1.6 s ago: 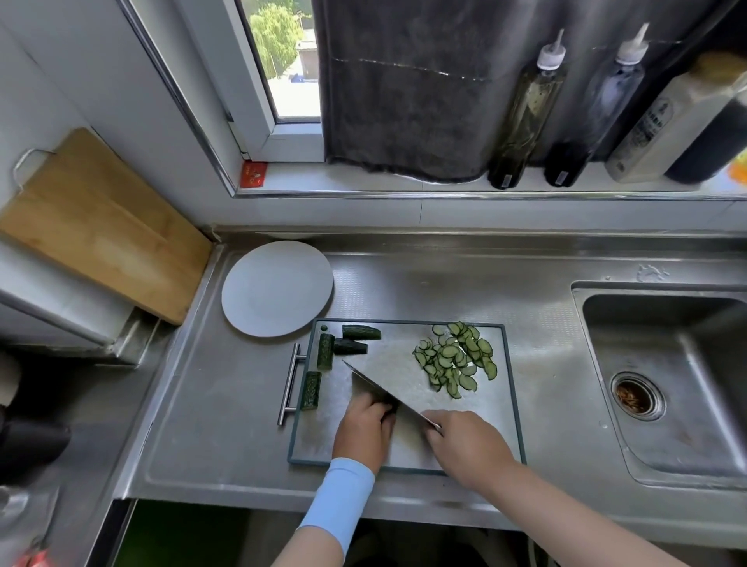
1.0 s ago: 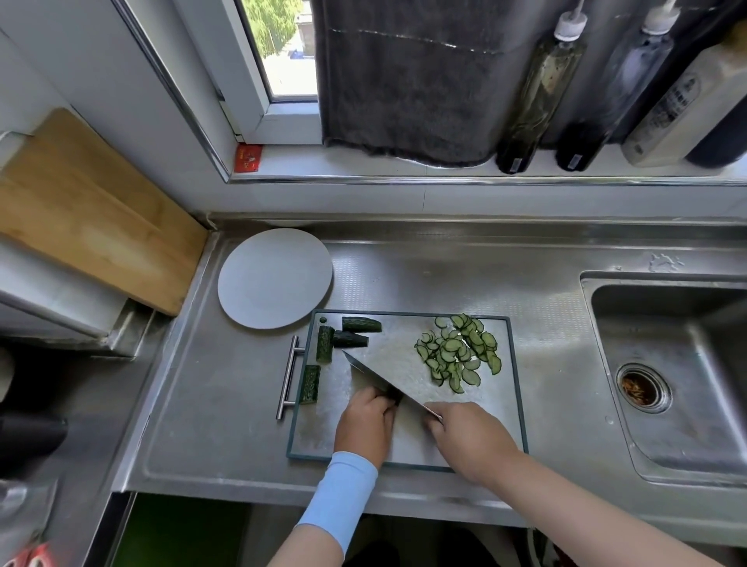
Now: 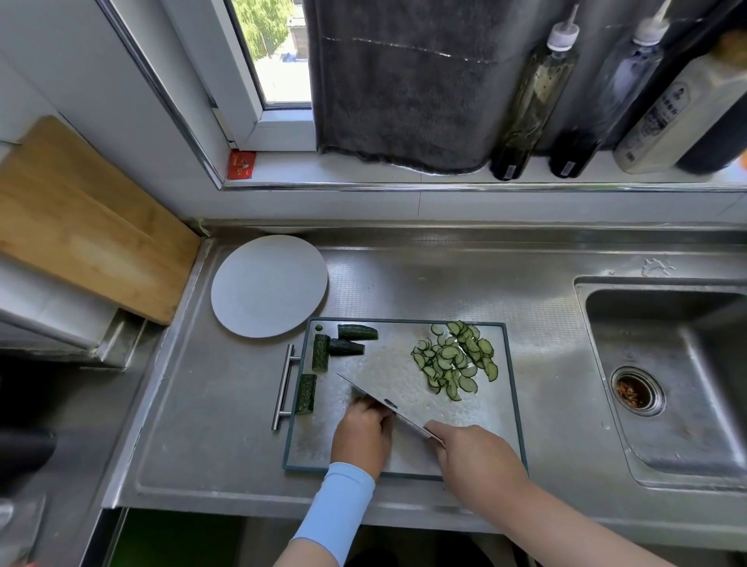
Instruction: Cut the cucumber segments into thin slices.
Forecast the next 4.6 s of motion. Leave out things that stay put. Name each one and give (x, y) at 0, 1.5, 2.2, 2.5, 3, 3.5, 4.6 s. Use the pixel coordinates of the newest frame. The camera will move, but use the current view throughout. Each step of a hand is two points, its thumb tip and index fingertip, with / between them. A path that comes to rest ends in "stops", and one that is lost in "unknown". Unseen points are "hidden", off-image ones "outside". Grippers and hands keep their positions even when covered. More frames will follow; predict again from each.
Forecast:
kitchen knife: (394, 410) (399, 414) (402, 422) (402, 420) (382, 408) (405, 428) (382, 406)
left hand: (390, 429)/(395, 420) (388, 427)/(392, 420) (389, 427)/(391, 420) (390, 424)/(391, 417) (389, 429)/(388, 423) (388, 426)/(389, 419) (377, 413)/(380, 409)
right hand: (439, 434)/(431, 439) (444, 439)/(437, 449) (448, 446)/(445, 456) (449, 447)/(441, 458) (424, 435)/(421, 445) (451, 453)/(453, 458) (426, 433)/(422, 439)

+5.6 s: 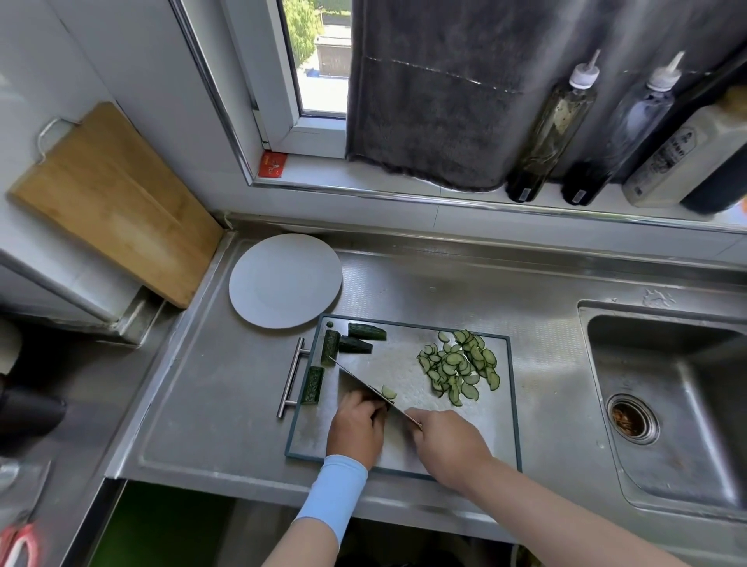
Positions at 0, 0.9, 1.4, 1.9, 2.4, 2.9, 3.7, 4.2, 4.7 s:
kitchen knife: (378, 394) (380, 397) (387, 404) (395, 410) (377, 400) (400, 421) (383, 408) (389, 411) (374, 403)
right hand: (418, 423)/(413, 435) (422, 431)/(416, 440) (427, 436)/(421, 443) (437, 444)/(432, 457) (416, 431)/(415, 441) (438, 449)/(438, 463) (421, 440)/(420, 449) (429, 445)/(427, 461) (411, 429)/(412, 443)

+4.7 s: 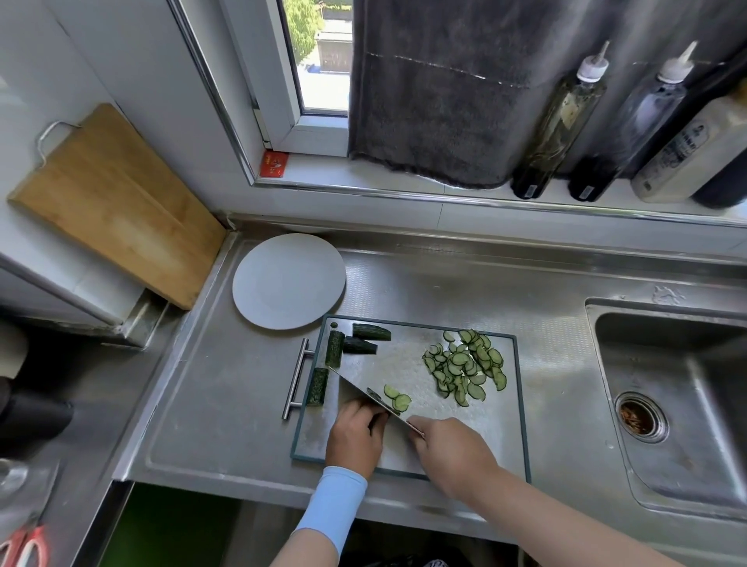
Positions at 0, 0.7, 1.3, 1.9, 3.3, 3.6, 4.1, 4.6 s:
kitchen knife: (379, 404) (389, 411) (382, 411) (383, 409) (399, 398) stops
cucumber segment: (375, 416) (375, 420) (375, 418) (375, 418) (383, 406) stops
left hand: (381, 423)/(383, 413) (381, 424)/(383, 417) (381, 427)/(383, 419) (382, 429)/(383, 423) (388, 414)/(394, 400) (387, 416)/(394, 405) stops
right hand: (417, 431)/(418, 445) (428, 444)/(426, 465) (421, 440)/(420, 455) (427, 444)/(432, 465) (446, 430)/(447, 434) (453, 437)/(454, 438) (446, 430)/(441, 439) (447, 434)/(443, 439)

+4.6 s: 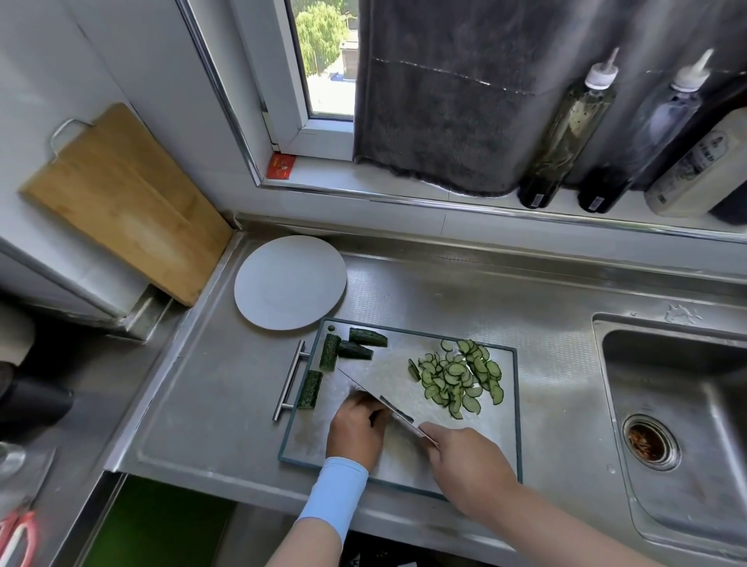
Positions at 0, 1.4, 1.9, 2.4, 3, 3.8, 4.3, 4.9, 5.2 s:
kitchen knife: (391, 409) (395, 417) (376, 398) (389, 416) (375, 402) (385, 410) (375, 407) (378, 411) (372, 405)
right hand: (436, 446)/(431, 451) (442, 456)/(438, 464) (415, 431)/(411, 446) (433, 449)/(433, 460) (417, 435)/(412, 446) (429, 446)/(426, 461) (421, 440)/(419, 452) (424, 446)/(423, 459) (412, 435)/(412, 447)

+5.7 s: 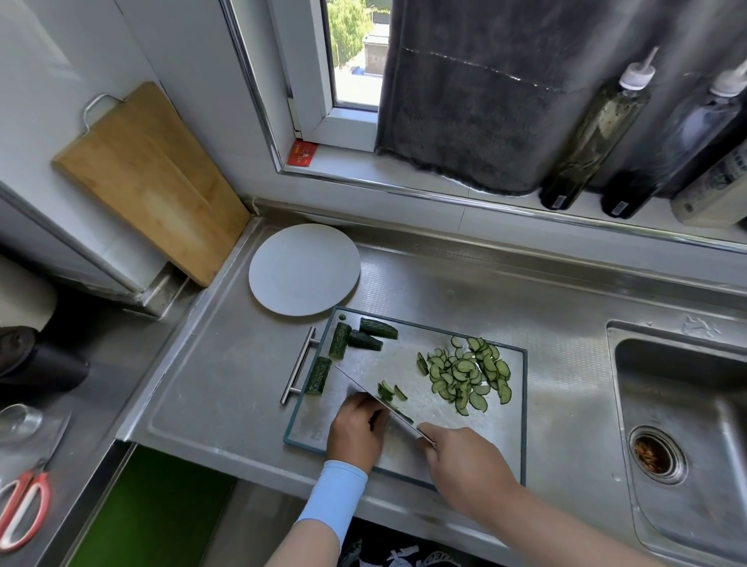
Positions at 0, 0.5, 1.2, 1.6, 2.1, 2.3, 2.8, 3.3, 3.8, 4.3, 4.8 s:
kitchen knife: (389, 408) (377, 397) (390, 410) (377, 395) (380, 403) (387, 411) (378, 396) (383, 409) (375, 399) (376, 403) (382, 404)
right hand: (435, 446)/(435, 455) (419, 432)/(412, 438) (435, 447)/(434, 459) (420, 431)/(418, 446) (423, 441)/(421, 454) (432, 449)/(431, 461) (422, 435)/(422, 450) (423, 441)/(425, 456) (418, 438)/(415, 451) (418, 439)/(418, 452) (424, 444)/(426, 461)

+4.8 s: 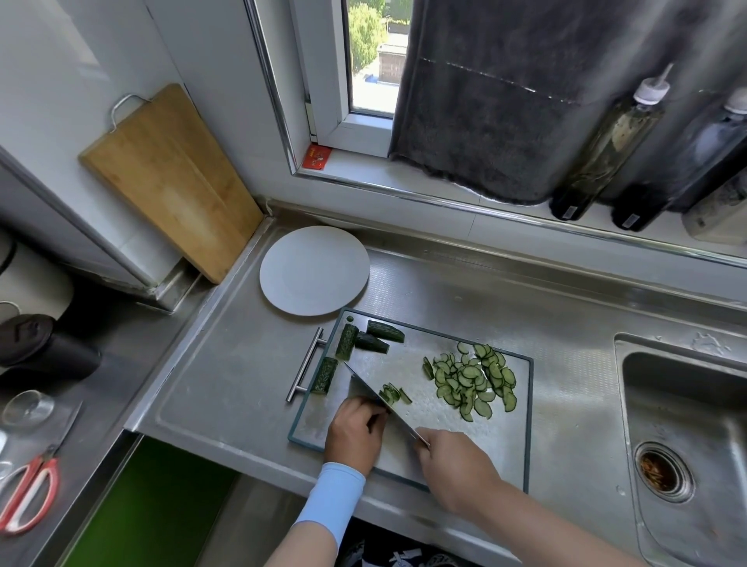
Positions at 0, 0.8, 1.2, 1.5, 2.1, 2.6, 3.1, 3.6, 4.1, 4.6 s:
kitchen knife: (388, 406) (386, 409) (377, 400) (377, 398) (384, 406) (377, 397) (383, 404) (377, 395) (386, 407) (377, 396)
right hand: (428, 447)/(429, 464) (426, 447)/(428, 466) (416, 436)/(411, 454) (416, 433)/(416, 453) (423, 444)/(425, 465) (414, 433)/(417, 454) (422, 443)/(424, 463) (413, 431)/(418, 452) (423, 442)/(430, 466) (412, 431)/(418, 453)

